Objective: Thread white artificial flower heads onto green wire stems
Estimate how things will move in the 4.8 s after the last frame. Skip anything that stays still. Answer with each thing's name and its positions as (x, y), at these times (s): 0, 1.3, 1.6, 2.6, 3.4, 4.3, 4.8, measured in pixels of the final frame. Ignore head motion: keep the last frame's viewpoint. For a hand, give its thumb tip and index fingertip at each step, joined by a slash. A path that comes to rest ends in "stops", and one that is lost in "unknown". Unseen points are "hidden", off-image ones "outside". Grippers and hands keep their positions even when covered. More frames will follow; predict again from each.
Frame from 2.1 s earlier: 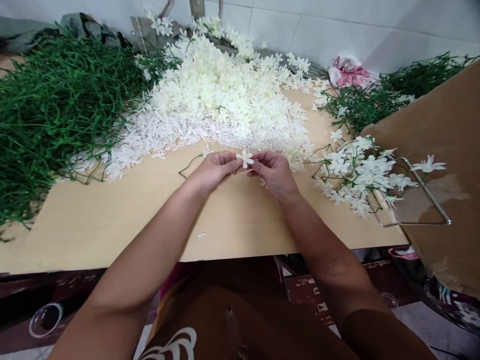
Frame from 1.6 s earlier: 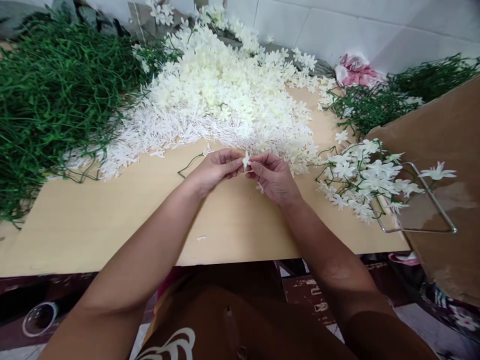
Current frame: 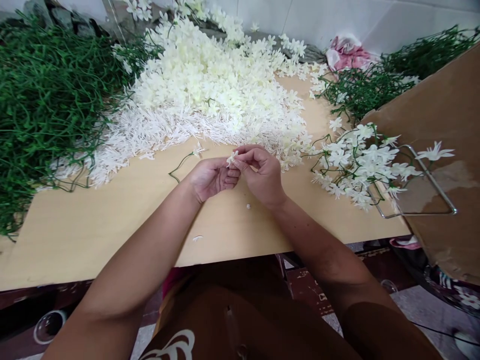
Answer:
green wire stem with a white blossom: (180, 165) (169, 153) (176, 193) (201, 208) (193, 212) (195, 215) (192, 213)
white artificial flower head: (232, 160) (248, 161) (245, 161) (229, 173) (228, 184) stops
left hand: (237, 163)/(233, 166) (174, 163)/(182, 165) (195, 150)/(192, 153) (228, 176)/(226, 185) (227, 184)/(222, 194) (227, 181)/(218, 194) (231, 176)/(224, 190)
right hand: (234, 161)/(236, 164) (249, 160)/(254, 158) (246, 161)/(252, 159) (224, 178)/(237, 175) (220, 189)/(235, 184) (221, 190)/(234, 183) (227, 185)/(240, 181)

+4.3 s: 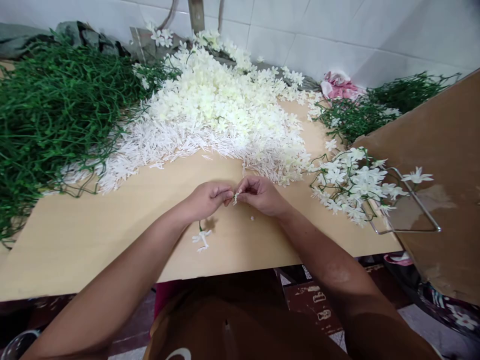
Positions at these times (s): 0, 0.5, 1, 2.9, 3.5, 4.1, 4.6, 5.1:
bent green wire stem: hidden hidden hidden (130, 155) (177, 156) (178, 170) (178, 183) (194, 205)
left hand: (235, 193)/(225, 205) (240, 189)/(232, 201) (232, 180)/(234, 193) (228, 183)/(231, 188) (191, 151)/(196, 150) (180, 144)/(183, 150) (191, 154)/(189, 164) (210, 183)/(215, 184)

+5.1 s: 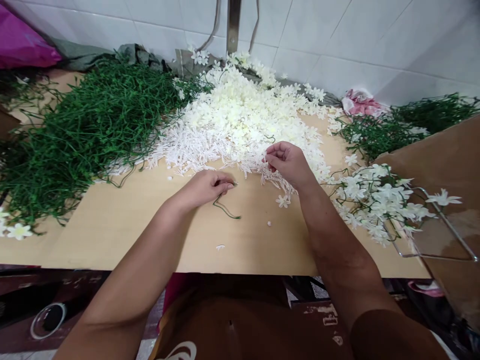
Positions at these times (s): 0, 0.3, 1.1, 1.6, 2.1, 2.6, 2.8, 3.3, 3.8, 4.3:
white artificial flower head: hidden hidden (237, 165) (243, 168) (242, 170) (243, 171) (243, 169) (245, 168) (245, 171) (242, 187)
left hand: (233, 185)/(235, 187) (230, 159)/(235, 155) (238, 166)/(233, 171) (247, 169)/(239, 164) (241, 167)/(243, 168) (242, 168)/(243, 168) (241, 168)/(243, 171) (241, 167)/(242, 166) (244, 169)/(240, 165) (231, 189)/(225, 185)
right hand: (264, 157)/(266, 154) (267, 162)/(267, 159) (257, 161)/(261, 162) (248, 166)/(250, 165) (247, 171)/(247, 172) (249, 172)/(249, 174) (248, 172)/(249, 176) (245, 170)/(250, 172) (241, 171)/(248, 169) (239, 191)/(242, 187)

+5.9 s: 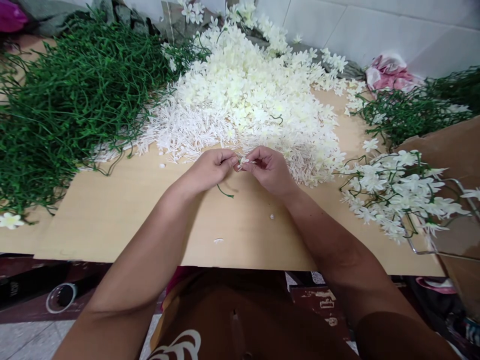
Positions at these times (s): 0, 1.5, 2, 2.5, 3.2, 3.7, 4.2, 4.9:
white artificial flower head: (243, 162) (241, 163) (242, 164) (244, 165) (241, 177) (248, 178) stops
left hand: (238, 160)/(236, 171) (245, 168)/(234, 175) (246, 167)/(236, 176) (248, 165)/(239, 174) (241, 175)/(232, 182) (235, 158)/(232, 166) (255, 158)/(258, 158) (250, 143)/(251, 136)

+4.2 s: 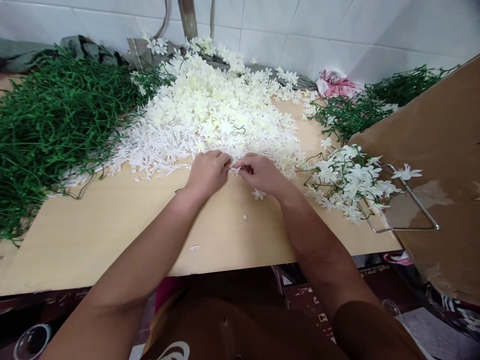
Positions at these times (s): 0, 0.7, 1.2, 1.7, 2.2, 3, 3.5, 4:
bent green wire stem: (179, 190) (179, 190) (179, 190) (179, 190) (179, 190) (185, 199) (187, 186) (204, 194)
white artificial flower head: (208, 185) (208, 185) (208, 185) (208, 185) (208, 185) (209, 189) (201, 180) (231, 187)
white artificial flower head: hidden (217, 151) (214, 152) (227, 161) (227, 164) (231, 160) (228, 168) (228, 167)
left hand: (226, 166)/(229, 166) (216, 154)/(217, 147) (216, 153)/(215, 148) (230, 162)/(224, 159) (233, 166)/(226, 161) (200, 186)/(204, 186) (191, 189)/(191, 192) (221, 177)/(214, 178)
right hand: (241, 171)/(232, 171) (233, 180)/(230, 186) (225, 162)/(230, 162) (230, 161)/(234, 161) (231, 162)/(231, 167) (223, 167)/(229, 160) (221, 171)/(227, 168) (226, 167)/(230, 164)

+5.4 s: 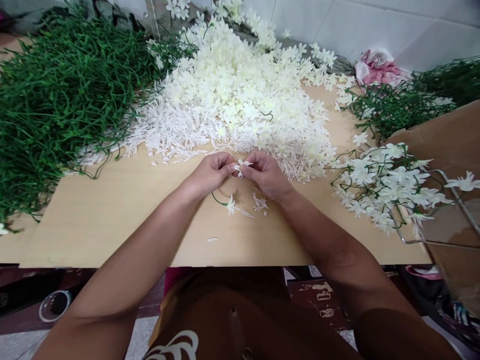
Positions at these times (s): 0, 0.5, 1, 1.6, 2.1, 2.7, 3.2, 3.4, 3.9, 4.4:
white artificial flower head: (230, 206) (227, 212) (226, 209) (229, 204) (228, 207) (236, 202) (237, 206) (238, 203) (241, 204) hidden
left hand: (244, 168)/(235, 171) (237, 168)/(233, 173) (239, 169)/(232, 174) (242, 167)/(233, 180) (246, 171)/(235, 181) (242, 166)/(231, 178) (249, 167)/(231, 180) (247, 166)/(230, 178) (249, 161)/(237, 175) (260, 215)/(263, 197)
right hand: (237, 170)/(246, 168) (235, 177)/(246, 172) (230, 175)/(242, 171) (240, 172)/(242, 166) (238, 173)/(246, 172) (243, 168)/(245, 168) (238, 174)/(245, 171) (233, 173)/(245, 171) (239, 160)/(251, 163) (445, 161)/(468, 140)

